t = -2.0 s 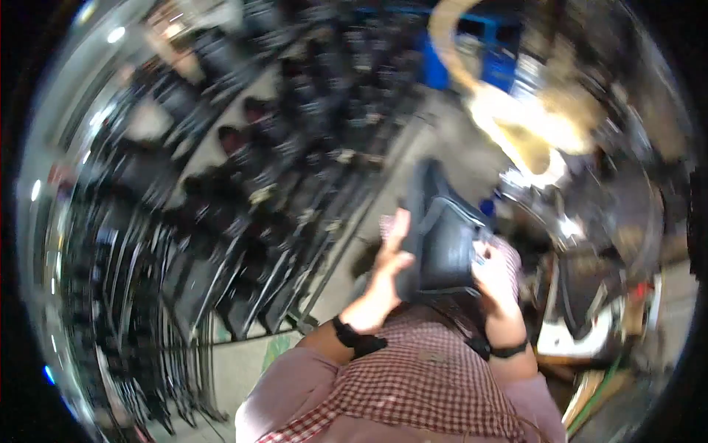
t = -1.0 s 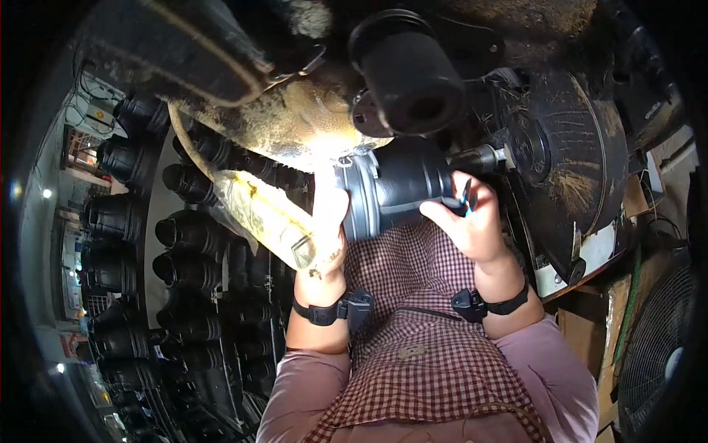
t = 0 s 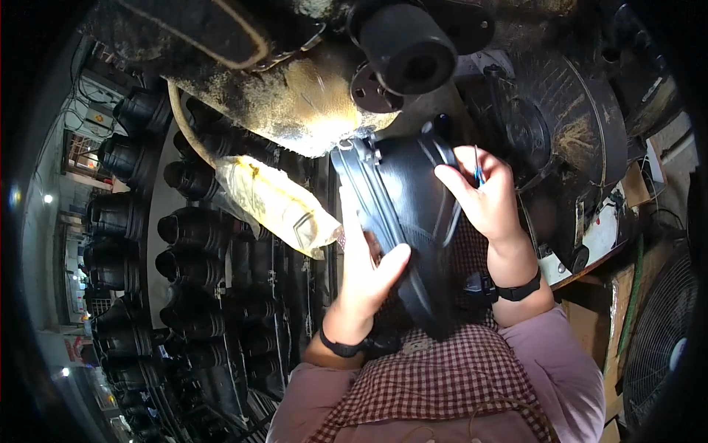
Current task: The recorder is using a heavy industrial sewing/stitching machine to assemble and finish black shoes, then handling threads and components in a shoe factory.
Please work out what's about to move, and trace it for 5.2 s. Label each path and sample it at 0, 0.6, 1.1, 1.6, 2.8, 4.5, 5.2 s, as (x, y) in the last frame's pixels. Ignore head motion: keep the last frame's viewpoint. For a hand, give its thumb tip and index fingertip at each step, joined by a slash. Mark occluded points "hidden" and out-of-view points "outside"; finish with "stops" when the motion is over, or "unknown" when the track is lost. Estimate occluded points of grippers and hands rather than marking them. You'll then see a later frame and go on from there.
black shoe: (404, 216) (405, 215) (400, 198) (399, 186) (453, 132) stops
blue-handled thread snips: (478, 169) hidden hidden hidden hidden hidden (290, 216)
wheeled rack of black shoes: (183, 266) (183, 266) (183, 266) (183, 266) (183, 266) (212, 275) (226, 202)
left hand: (407, 248)/(354, 189) (403, 263)/(354, 194) (374, 200)/(347, 154) (365, 179)/(352, 144) (331, 252)/(318, 216) (283, 263)/(262, 252) (260, 280)/(249, 268)
right hand: (437, 170)/(448, 167) (465, 164)/(455, 148) (448, 143)/(442, 113) (457, 144)/(446, 125) (447, 193)/(449, 183) (316, 350)/(326, 344) (288, 221)/(289, 216)

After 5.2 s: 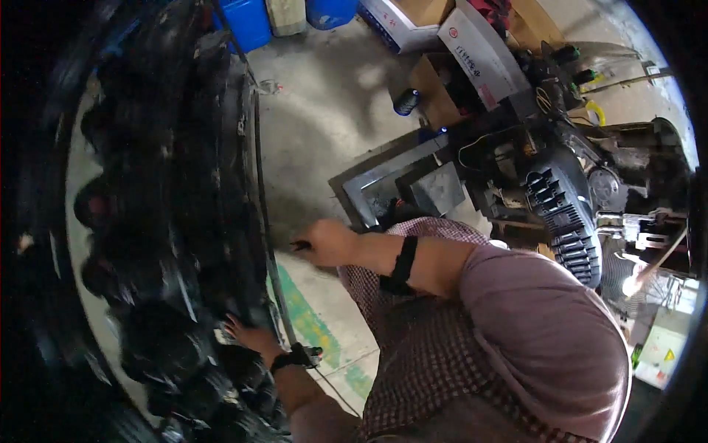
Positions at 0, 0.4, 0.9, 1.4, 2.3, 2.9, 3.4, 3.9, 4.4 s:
blue-handled thread snips: (301, 245) hidden hidden hidden hidden hidden (466, 31) (452, 41) hidden
empty blue thread cone: hidden (433, 126) (433, 126) (433, 126) (430, 65) (442, 95) (391, 78) (485, 45) (470, 47)
wheeled rack of black shoes: (166, 233) (162, 185) outside stops
left hand: (249, 322)/(229, 313) (242, 327)/(227, 321) (223, 228)/(219, 224) (368, 43)/(365, 41) (460, 5)/(459, 17) (475, 16)/(485, 29) (470, 4)/outside (539, 2)/outside outside
right hand: (302, 254)/(298, 245) (395, 132)/(397, 136) (507, 97)/(519, 116) (438, 57)/(437, 56) (551, 12)/(520, 1) (469, 42)/(459, 47) (471, 27)/(461, 24) (466, 60)/(472, 57) (470, 25)/(460, 40)

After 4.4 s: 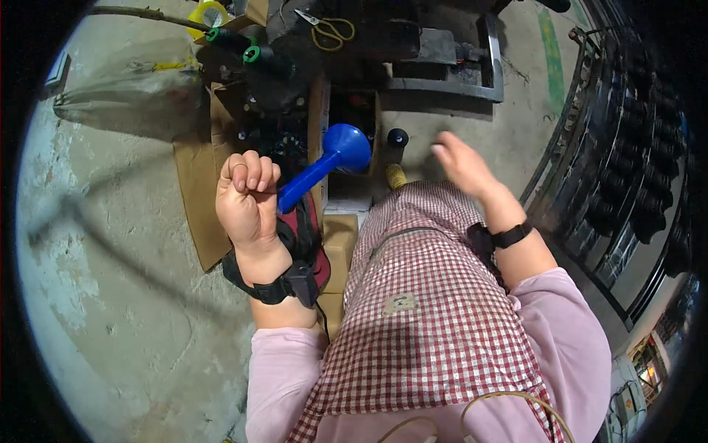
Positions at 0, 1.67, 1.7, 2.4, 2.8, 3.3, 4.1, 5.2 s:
blue-handled thread snips: hidden hidden hidden (471, 144) (478, 150) (470, 150) (460, 155) (469, 158)
strand of black thread: hidden hidden hidden (457, 122) hidden hidden hidden (457, 152)
left hand: (250, 169)/(237, 189) (340, 174)/(358, 178) (344, 176)/(366, 178) (400, 146)/(403, 143) (389, 150)/(389, 149) (388, 150)/(388, 150) (406, 166)/(408, 165) (416, 142)/(400, 136)
right hand: (436, 148)/(440, 139) (382, 176)/(385, 174) (390, 170)/(393, 175) (475, 116)/(471, 121) (486, 121)/(478, 124) (478, 123)/(471, 128) (463, 131)/(456, 136) (464, 147)/(460, 154)

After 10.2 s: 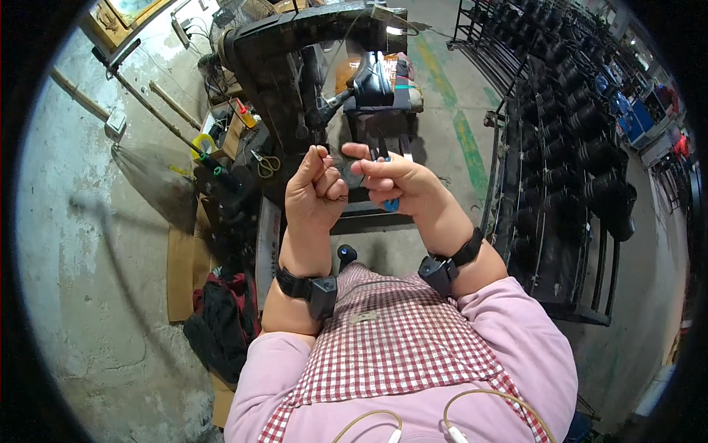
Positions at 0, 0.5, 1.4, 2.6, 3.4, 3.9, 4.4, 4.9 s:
blue-handled thread snips: (382, 175) (433, 159) (371, 194) hidden (477, 185) (517, 123) (546, 129) (554, 118)
wheeled rack of black shoes: (559, 172) (559, 172) (559, 172) (559, 172) (559, 172) (559, 172) (559, 172) (554, 156)
strand of black thread: (338, 158) (350, 159) (327, 148) (359, 133) hidden hidden hidden hidden
left hand: (308, 150)/(320, 149) (278, 151)/(289, 153) (304, 113)/(306, 118) (358, 130)/(358, 134) (330, 244)/(317, 222) (485, 120)/(485, 111) (530, 51)/(539, 42) (538, 51)/(545, 50)
right hand: (366, 164)/(343, 151) (420, 165)/(412, 161) (358, 180)/(340, 201) (371, 144)/(352, 146) (465, 185)/(468, 182) (510, 118)/(509, 120) (544, 123)/(541, 123) (565, 132)/(564, 123)

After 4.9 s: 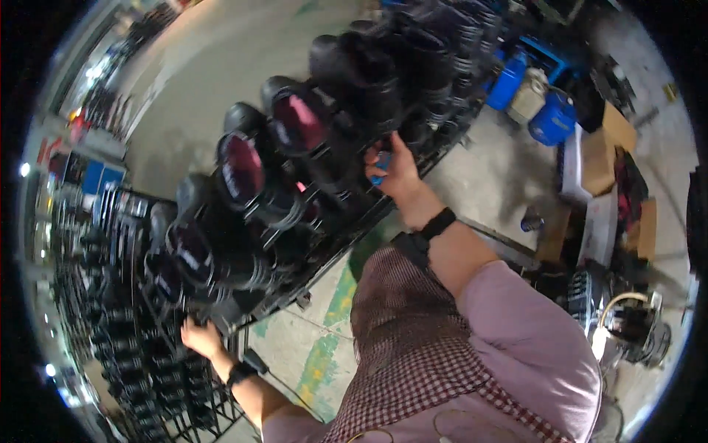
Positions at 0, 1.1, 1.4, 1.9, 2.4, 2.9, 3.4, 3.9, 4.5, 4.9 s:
blue-handled thread snips: (382, 164) (568, 314) (595, 345) (620, 350) (637, 356) (575, 380) (584, 370) (604, 374) (623, 329) (619, 352)
wheeled rack of black shoes: (310, 177) (332, 174) (339, 175) (450, 219) stops
strand of black thread: hidden hidden hidden hidden hidden (605, 353) (610, 345) (625, 346) (614, 333) (613, 348)
left hand: (205, 323)/(190, 316) (205, 362)/(189, 361) (210, 359)/(192, 359) (456, 348)/(460, 342) (573, 372)/(579, 374) (609, 357)/(612, 340) (621, 331)/(623, 330) (632, 336)/(633, 335) (602, 340)/(600, 346) (604, 352)/(606, 350)
right hand: (395, 131)/(380, 140) (532, 363)/(530, 357) (590, 343)/(592, 335) (623, 340)/(621, 339) (641, 354)/(636, 357) (572, 375)/(581, 377) (581, 368)/(589, 368) (604, 366)/(606, 365) (623, 329)/(623, 322) (621, 346)/(623, 344)

